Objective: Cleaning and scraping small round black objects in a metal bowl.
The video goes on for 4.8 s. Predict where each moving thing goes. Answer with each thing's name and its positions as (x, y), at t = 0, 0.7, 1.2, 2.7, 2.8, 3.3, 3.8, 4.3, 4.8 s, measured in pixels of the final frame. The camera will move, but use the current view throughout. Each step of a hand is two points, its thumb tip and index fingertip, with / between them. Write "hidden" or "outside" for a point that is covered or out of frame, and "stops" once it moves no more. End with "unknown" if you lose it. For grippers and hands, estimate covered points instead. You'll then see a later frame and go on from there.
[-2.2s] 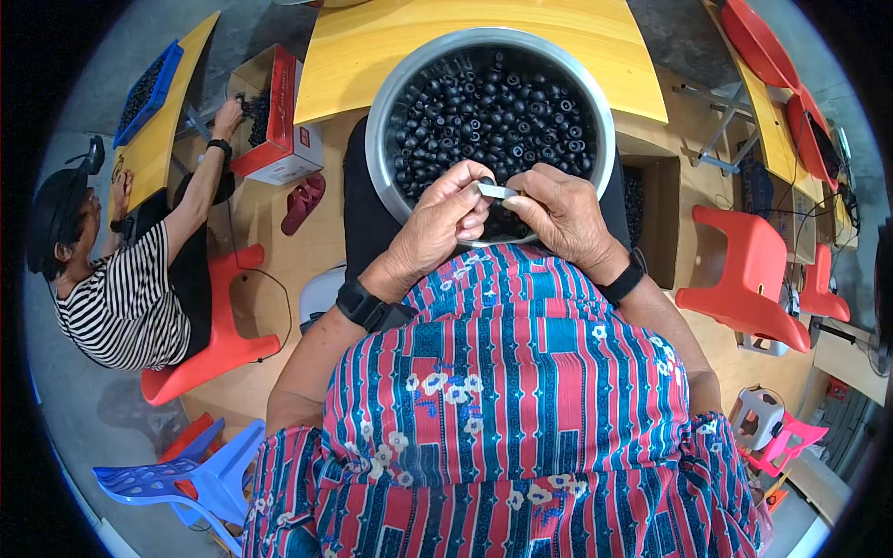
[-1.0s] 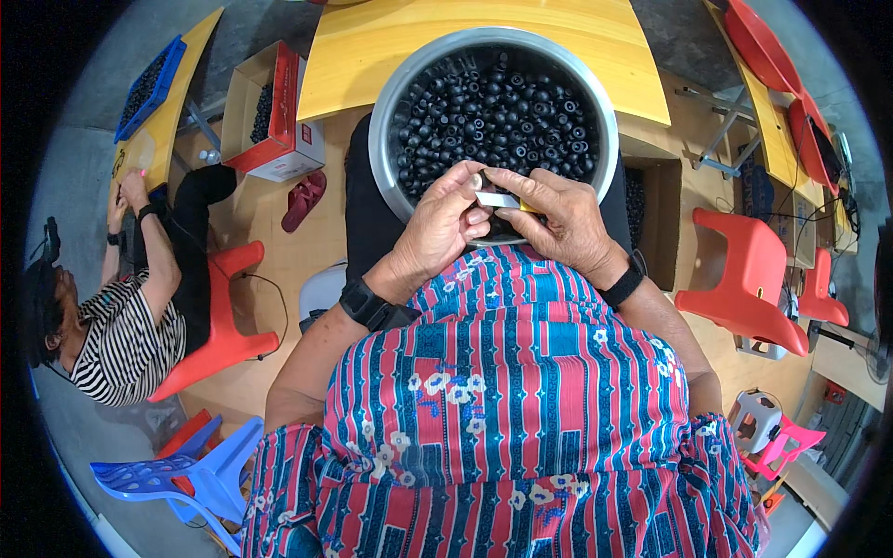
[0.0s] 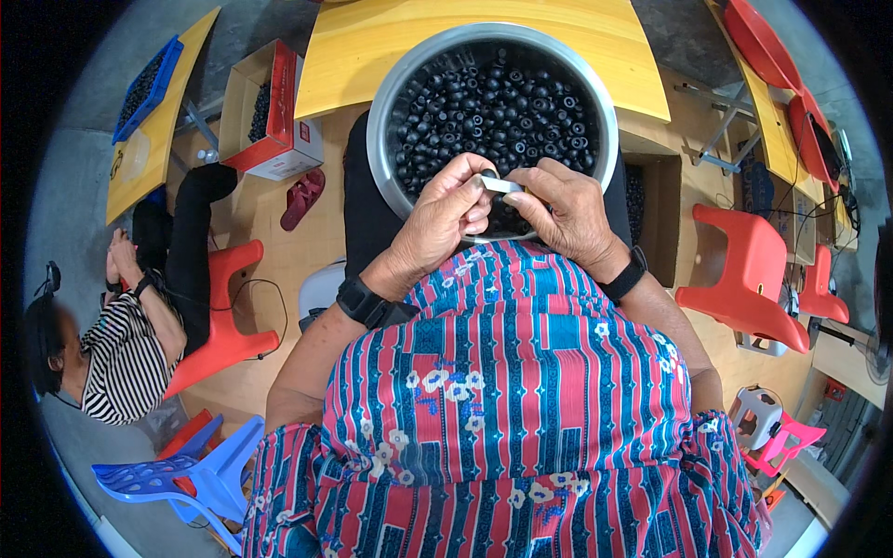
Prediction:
small yellow-handled knife: (518, 190) (534, 169) (515, 196) (528, 182) (526, 191) (524, 184) (531, 175) (513, 191) (514, 188)
small round black piece: hidden hidden hidden (499, 185) (498, 189) (498, 190) (487, 177) stops
right hand: (510, 200)/(516, 182) (520, 181)/(519, 161) (503, 210)/(493, 165) (513, 197)/(503, 176) (513, 203)/(501, 181) (507, 203)/(501, 175) (519, 190)/(516, 169) (509, 203)/(510, 186) (507, 200)/(511, 186)

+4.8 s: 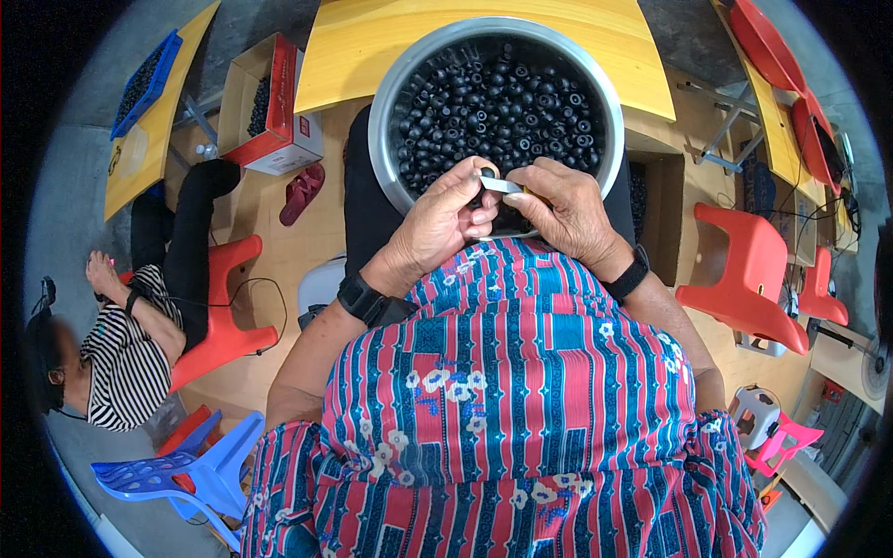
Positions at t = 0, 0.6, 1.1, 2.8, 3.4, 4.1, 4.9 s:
small yellow-handled knife: (518, 188) (535, 159) (515, 196) (541, 166) (528, 187) (533, 179) (519, 186)
small round black piece: hidden hidden hidden (496, 164) (509, 187) (491, 177) (490, 173)
left hand: (475, 175)/(492, 180) (477, 172)/(490, 183) (472, 171)/(493, 172) (492, 173)/(490, 161) (498, 181)/(501, 189) (478, 171)/(493, 177) (474, 171)/(494, 172)
right hand: (510, 200)/(514, 186) (529, 171)/(528, 164) (502, 213)/(490, 164) (520, 180)/(518, 146) (506, 203)/(498, 175) (518, 194)/(520, 181) (513, 198)/(517, 185)

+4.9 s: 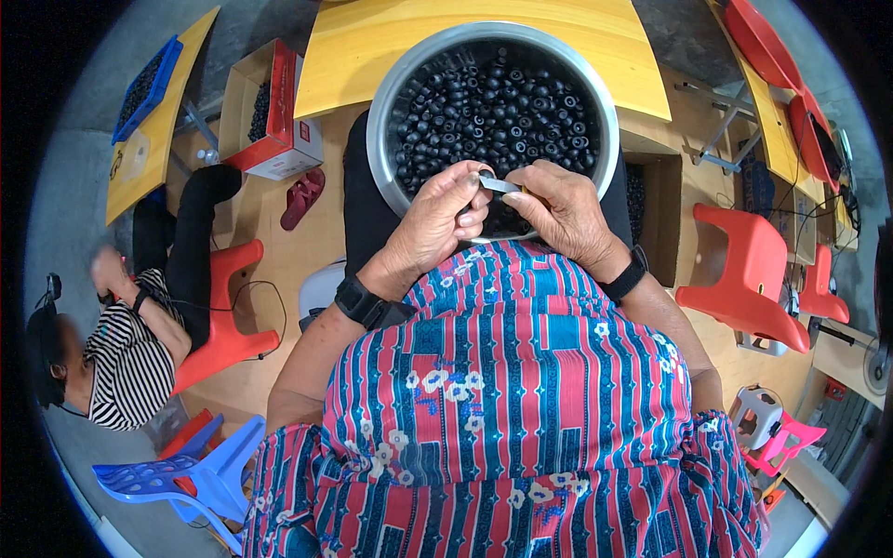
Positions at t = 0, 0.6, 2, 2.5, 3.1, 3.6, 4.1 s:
small yellow-handled knife: (515, 188) (527, 159) (532, 173) (524, 184) (523, 183) (515, 195) (516, 193)
right hand: (508, 200)/(513, 188) (522, 167)/(526, 168) (507, 190)/(513, 166) (506, 199)/(500, 180) (504, 202)/(500, 177) (504, 208)/(511, 191) (505, 206)/(510, 189)

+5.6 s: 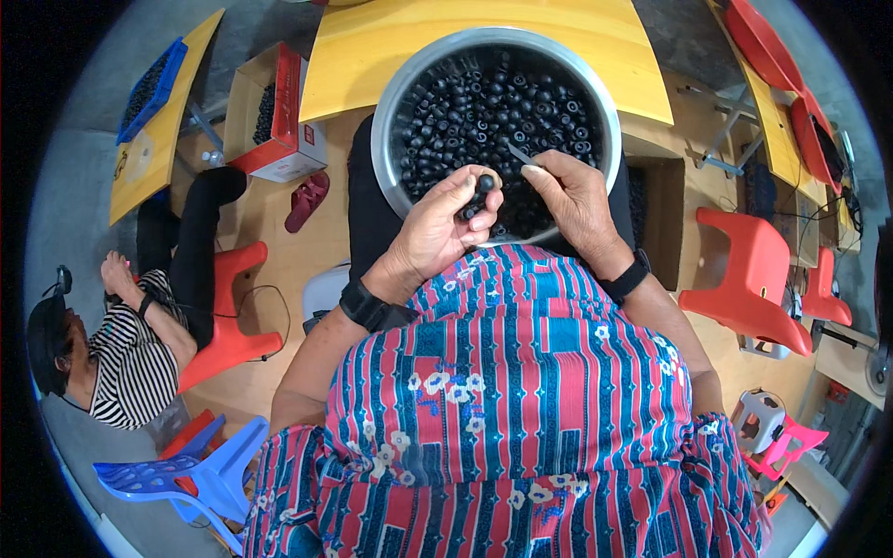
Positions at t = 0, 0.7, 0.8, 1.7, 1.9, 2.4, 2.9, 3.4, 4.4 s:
small yellow-handled knife: (533, 163) (529, 166) (530, 166) (542, 176) (538, 179) (536, 182) (520, 193) stops
small round black piece: hidden hidden hidden (514, 179) (510, 183) (506, 185) (492, 177) stops
left hand: (473, 175)/(491, 182) (464, 138)/(466, 121) (466, 141)/(468, 124) (490, 178)/(509, 183) (493, 182)/(513, 184) (489, 178)/(508, 184) (480, 174)/(497, 182) stops
right hand: (528, 172)/(531, 173) (524, 174)/(528, 173) (525, 175)/(527, 173) (518, 189)/(516, 174) (513, 196)/(512, 174) (512, 197)/(513, 173) (512, 204)/(520, 192) (510, 202)/(518, 190) (508, 204)/(499, 167)

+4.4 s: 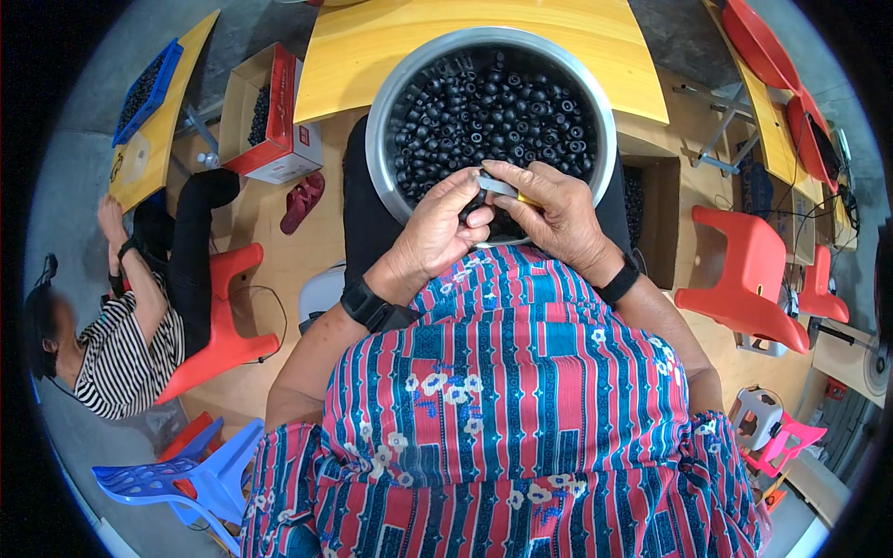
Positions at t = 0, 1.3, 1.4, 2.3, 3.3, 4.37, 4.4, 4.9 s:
small yellow-handled knife: (515, 193) (503, 185) (505, 190) (534, 162) (532, 170) (529, 179) (531, 174) (514, 195)
small round black piece: (483, 176) (479, 105) (567, 126) hidden hidden hidden hidden hidden
left hand: (473, 174)/(491, 176) (464, 96)/(485, 104) (552, 115)/(567, 122) (459, 143)/(473, 121) (456, 175)/(458, 157) (484, 181)/(498, 186) (482, 179)/(497, 184) (470, 187)/(488, 178)
right hand: (502, 203)/(493, 166) (507, 193)/(508, 183) (503, 196)/(503, 183) (530, 169)/(533, 157) (520, 180)/(521, 163) (510, 184)/(506, 172) (513, 181)/(509, 170) (509, 202)/(512, 189)

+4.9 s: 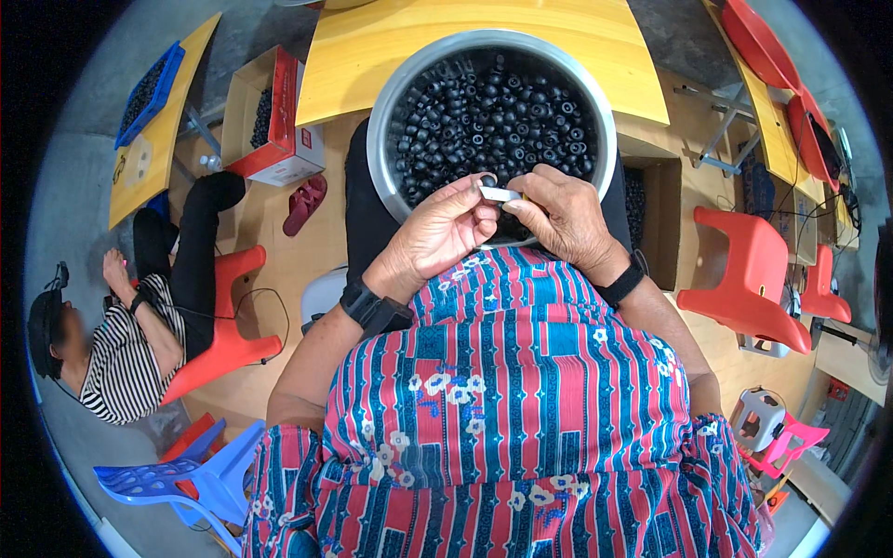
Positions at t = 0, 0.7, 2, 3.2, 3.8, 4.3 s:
small yellow-handled knife: (516, 197) (515, 201) (534, 162) (517, 197) (518, 195) (535, 176)
right hand: (511, 203)/(515, 191) (509, 209)/(513, 194) (530, 170)/(537, 175) (508, 209)/(518, 194) (509, 208)/(521, 195) (509, 193)/(518, 175)

